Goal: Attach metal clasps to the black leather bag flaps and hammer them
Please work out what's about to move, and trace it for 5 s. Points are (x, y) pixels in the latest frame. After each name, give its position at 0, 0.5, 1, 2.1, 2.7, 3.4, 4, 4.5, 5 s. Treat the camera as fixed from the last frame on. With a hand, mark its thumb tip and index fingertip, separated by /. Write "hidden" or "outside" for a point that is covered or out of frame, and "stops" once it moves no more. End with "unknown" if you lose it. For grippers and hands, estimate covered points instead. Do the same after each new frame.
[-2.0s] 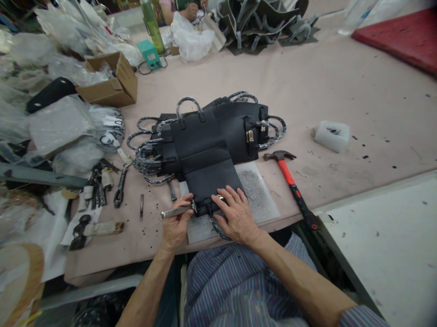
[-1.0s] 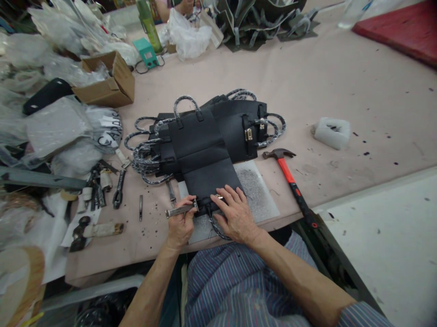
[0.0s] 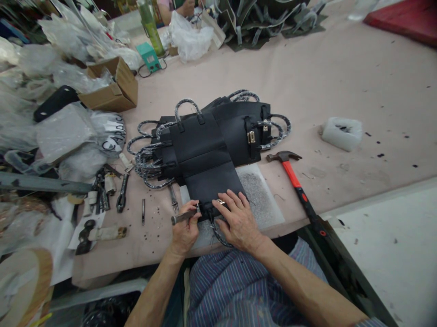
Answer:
red and black claw hammer: (299, 189) (299, 189) (299, 189) (300, 194) (383, 230) (280, 232) (306, 193) (304, 197) (304, 197)
wide two-pronged metal punch: (185, 215) (189, 213) (195, 208) (197, 206) (198, 207) (200, 205) (196, 207) (194, 209) (185, 201)
left hand: (197, 212)/(197, 210) (198, 211)/(198, 209) (200, 211)/(201, 207) (200, 210)/(203, 205) (200, 212)/(203, 206) (200, 211)/(203, 204) (200, 211)/(202, 203) (199, 209)/(200, 205) (201, 203)/(201, 198)
right hand: (220, 220)/(213, 203) (220, 220)/(213, 203) (257, 199)/(255, 185) (293, 180)/(291, 191) (287, 265)/(276, 250) (271, 255)/(270, 253) (304, 194)/(303, 202) (222, 216)/(225, 190) (221, 222)/(233, 196)

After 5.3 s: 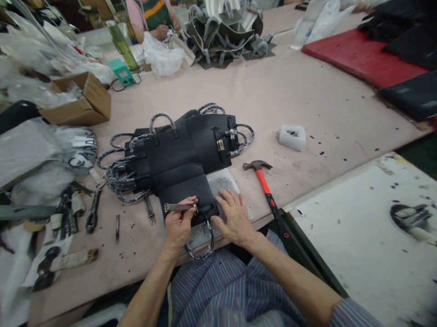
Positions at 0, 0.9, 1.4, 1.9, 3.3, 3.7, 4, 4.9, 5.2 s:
red and black claw hammer: (268, 194) (268, 194) (268, 194) (269, 193) (255, 213) (269, 197) (264, 188) (265, 197) (265, 197)
wide two-pronged metal punch: (181, 207) (206, 202) (208, 202) (210, 203) (199, 223) (199, 221) (198, 223) (116, 238) (117, 237)
left hand: (193, 206)/(194, 203) (204, 211)/(206, 208) (204, 211)/(206, 207) (206, 209)/(207, 208) (207, 210)/(210, 206) (207, 210)/(211, 205) (208, 211)/(211, 206) (134, 228)/(135, 239) (141, 232)/(137, 232)
right hand: (214, 217)/(215, 199) (216, 216)/(215, 200) (217, 216)/(216, 200) (265, 194)/(267, 186) (249, 216)/(260, 225) (259, 198)/(266, 212) (261, 185)/(260, 191) (214, 216)/(207, 200) (214, 216)/(207, 200)

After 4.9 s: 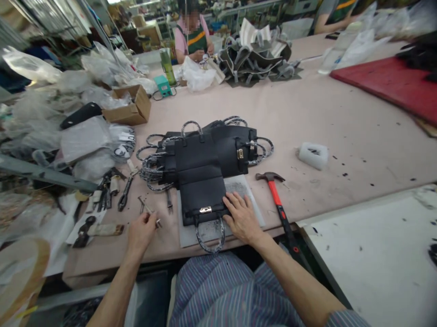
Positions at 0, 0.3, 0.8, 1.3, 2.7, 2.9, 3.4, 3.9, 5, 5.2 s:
narrow forked metal punch: (169, 200) (169, 200) (169, 200) (169, 200) (169, 200) (169, 200) (168, 202) (171, 208) (198, 216) (201, 216)
left hand: (157, 212)/(155, 222) (162, 216)/(158, 216) (222, 257)/(229, 253) (207, 229)/(206, 224) (161, 221)/(164, 216) (141, 216)/(142, 217) (174, 202)/(168, 206) (181, 212)/(178, 213) (206, 217)/(208, 215) (207, 217)/(209, 215)
right hand: (227, 215)/(223, 199) (227, 215)/(223, 200) (230, 216)/(224, 202) (225, 216)/(221, 209) (237, 223)/(222, 210) stops

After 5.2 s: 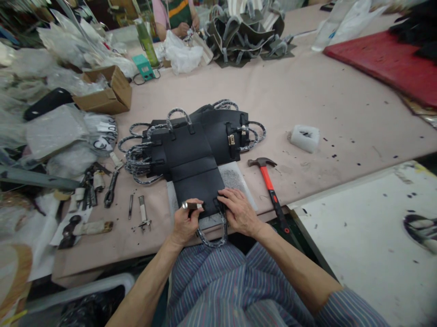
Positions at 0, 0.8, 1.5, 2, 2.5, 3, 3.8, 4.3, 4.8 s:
red and black claw hammer: (272, 193) (268, 195) (252, 207) (278, 194) (281, 198) (281, 198) (281, 198) (281, 198) (284, 199)
narrow forked metal punch: (193, 206) (196, 203) (197, 206) (196, 203) (188, 206) (188, 203) (192, 204) (202, 204) (203, 199)
right hand: (230, 213)/(217, 200) (258, 177)/(258, 188) (242, 206)/(253, 213) (254, 190)/(255, 181) (219, 211)/(215, 195) (219, 211)/(215, 195) (218, 211)/(216, 194) (244, 195)/(242, 183) (266, 179)/(270, 183)

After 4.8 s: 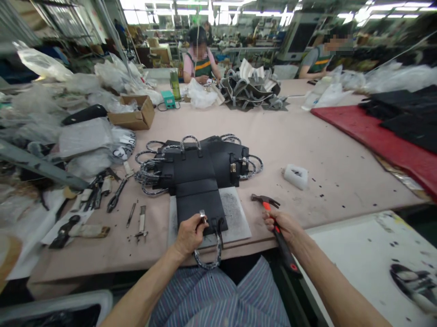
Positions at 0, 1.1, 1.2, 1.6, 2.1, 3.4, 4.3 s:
narrow forked metal punch: (203, 216) (204, 219) (203, 218) (197, 212) (161, 201) (162, 207) (162, 207)
thin metal rod punch: (131, 214) (131, 214) (131, 214) (131, 214) (131, 214) (142, 202) (199, 228)
left hand: (204, 223)/(206, 221) (204, 224)/(207, 222) (204, 223)/(206, 221) (203, 215)/(202, 215) (162, 210)/(159, 209) (149, 201)/(148, 205) (203, 229)/(204, 228)
right hand: (261, 206)/(264, 210) (271, 211)/(270, 221) (270, 211)/(268, 216) (213, 229)/(213, 211) (219, 238)/(215, 216) (221, 245)/(216, 224) (221, 245)/(218, 223)

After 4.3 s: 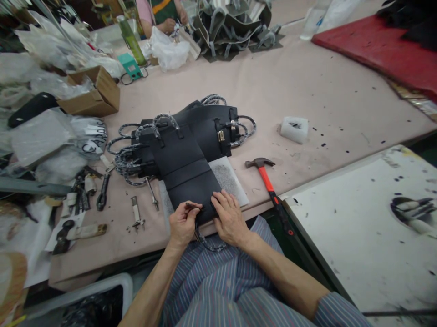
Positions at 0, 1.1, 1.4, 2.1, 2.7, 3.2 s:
red and black claw hammer: (272, 193) (270, 214) (233, 216) (232, 223) (272, 188) (272, 188)
thin metal rod punch: (192, 208) (199, 209) (199, 208) (200, 213) (197, 210) (128, 198)
left hand: (196, 208)/(197, 207) (200, 212)/(204, 210) (200, 212)/(204, 208) (200, 212)/(204, 207) (202, 212)/(205, 208) (137, 197)/(139, 204)
right hand: (218, 218)/(211, 198) (252, 182)/(255, 189) (222, 216)/(228, 219) (223, 217)/(228, 219) (234, 190)/(234, 178) (214, 209)/(206, 195)

